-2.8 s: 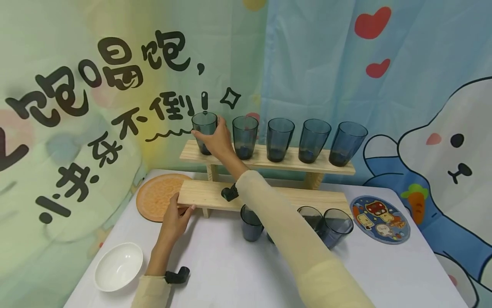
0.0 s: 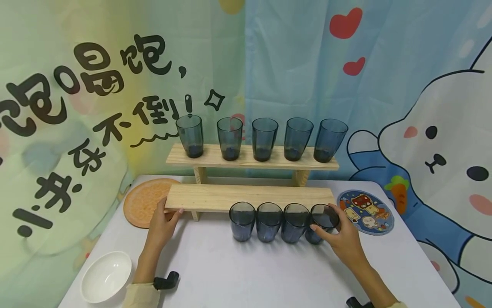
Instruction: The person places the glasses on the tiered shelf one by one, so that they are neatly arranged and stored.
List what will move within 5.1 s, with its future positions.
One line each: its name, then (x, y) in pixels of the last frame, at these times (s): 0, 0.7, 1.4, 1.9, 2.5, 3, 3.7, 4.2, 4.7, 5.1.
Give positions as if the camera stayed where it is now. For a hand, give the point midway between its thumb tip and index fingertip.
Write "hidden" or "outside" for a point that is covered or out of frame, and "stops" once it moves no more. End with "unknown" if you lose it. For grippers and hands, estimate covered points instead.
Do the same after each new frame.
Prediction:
dark blue glass: (321, 223) (322, 224) (332, 214) (336, 196) (328, 186) stops
right hand: (324, 213) (323, 213) (335, 203) (339, 186) (333, 174) (330, 173) (332, 173) (345, 168) (314, 197) (299, 209)

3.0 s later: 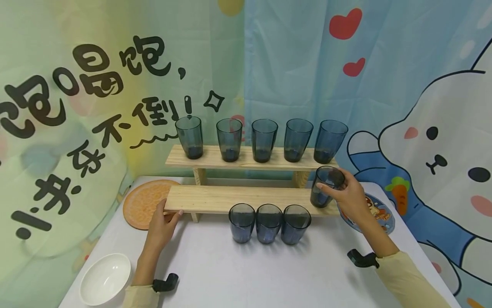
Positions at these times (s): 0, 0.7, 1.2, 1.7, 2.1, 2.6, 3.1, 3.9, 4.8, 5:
dark blue glass: (295, 224) (295, 224) (295, 224) (295, 224) (295, 224) (295, 224) (295, 224) (295, 224) (303, 201) (298, 194)
right hand: (330, 175) (332, 174) (345, 169) (314, 198) (299, 211) (298, 213) (297, 214) (297, 215) (307, 191) (302, 184)

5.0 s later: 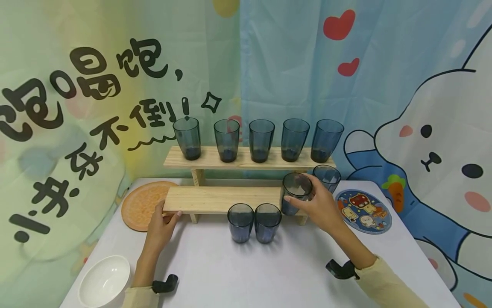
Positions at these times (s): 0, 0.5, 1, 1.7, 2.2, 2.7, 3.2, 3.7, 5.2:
dark blue glass: (295, 193) (287, 186) stops
right hand: (299, 184) (291, 175) (290, 174) (290, 173) (292, 173) (293, 188) (273, 210) (270, 213) (271, 213)

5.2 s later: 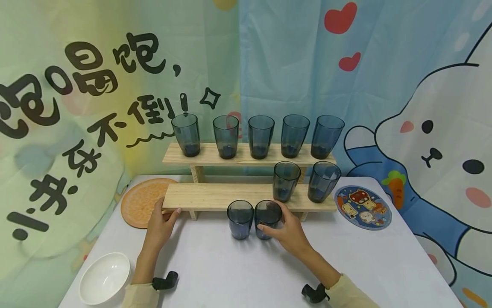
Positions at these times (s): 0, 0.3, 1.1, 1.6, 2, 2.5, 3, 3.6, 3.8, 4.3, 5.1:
dark blue glass: (268, 219) (269, 218) (269, 189) (251, 176) (242, 177) stops
right hand: (271, 210) (272, 209) (271, 182) (256, 165) (248, 165) (246, 168) (247, 168) (247, 167) (247, 168) (252, 195) (243, 208)

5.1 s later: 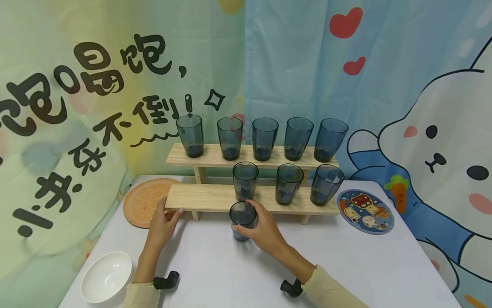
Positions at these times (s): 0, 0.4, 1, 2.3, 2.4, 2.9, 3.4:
dark blue glass: (243, 221) (243, 221) (243, 221) (227, 210) (223, 205) (209, 190) (203, 184)
right hand: (246, 209) (247, 210) (247, 211) (232, 199) (228, 195) (215, 178) (208, 172)

